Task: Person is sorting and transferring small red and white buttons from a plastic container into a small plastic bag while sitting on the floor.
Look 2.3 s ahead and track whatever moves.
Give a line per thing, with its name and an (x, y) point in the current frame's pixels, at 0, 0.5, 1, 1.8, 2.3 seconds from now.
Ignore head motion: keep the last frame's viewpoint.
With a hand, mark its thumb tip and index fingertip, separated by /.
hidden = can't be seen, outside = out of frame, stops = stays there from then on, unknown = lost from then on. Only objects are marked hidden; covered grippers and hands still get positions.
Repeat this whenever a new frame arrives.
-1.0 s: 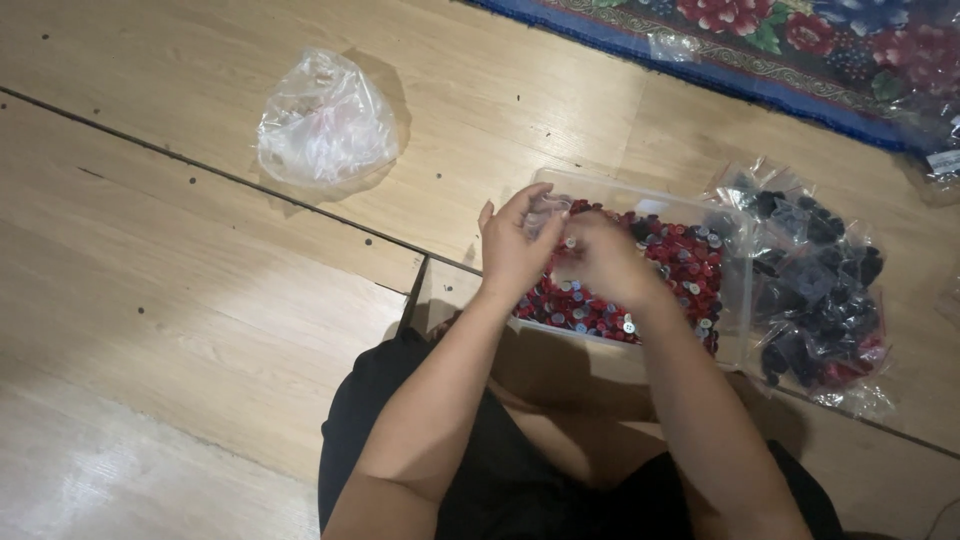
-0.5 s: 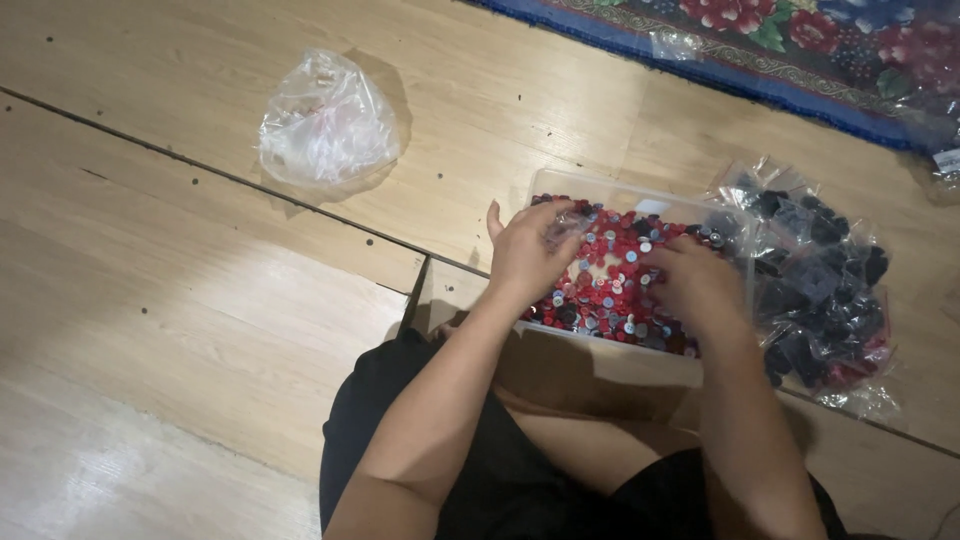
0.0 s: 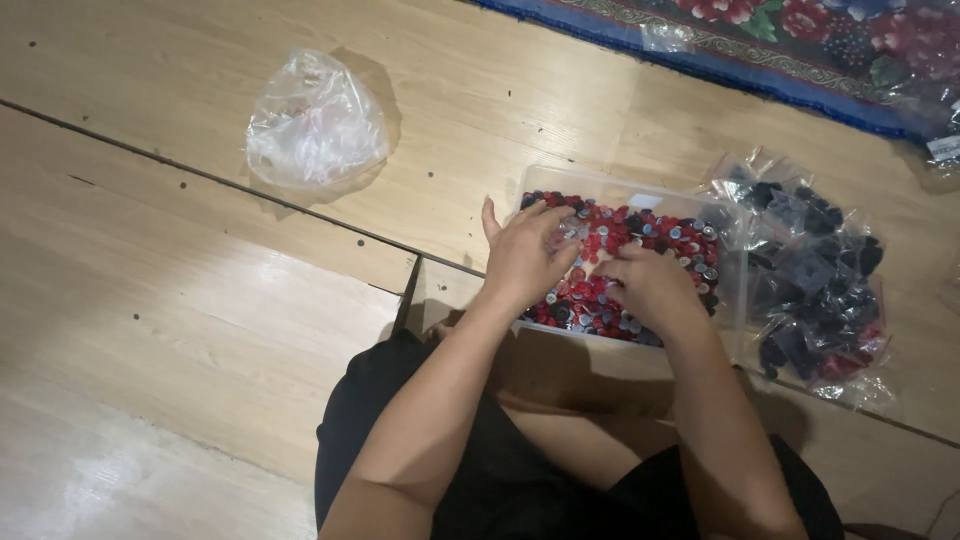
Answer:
small clear plastic bag: (566, 234) (567, 238) (589, 263) (579, 254) (578, 256)
left hand: (574, 249)/(571, 214) (575, 251)/(570, 218) (589, 281)/(595, 241) (575, 272)/(580, 233) (583, 276)/(577, 231)
right hand: (610, 291)/(604, 281) (619, 286)/(619, 287) (635, 245)/(622, 238) (625, 265)/(620, 264) (620, 265)/(619, 264)

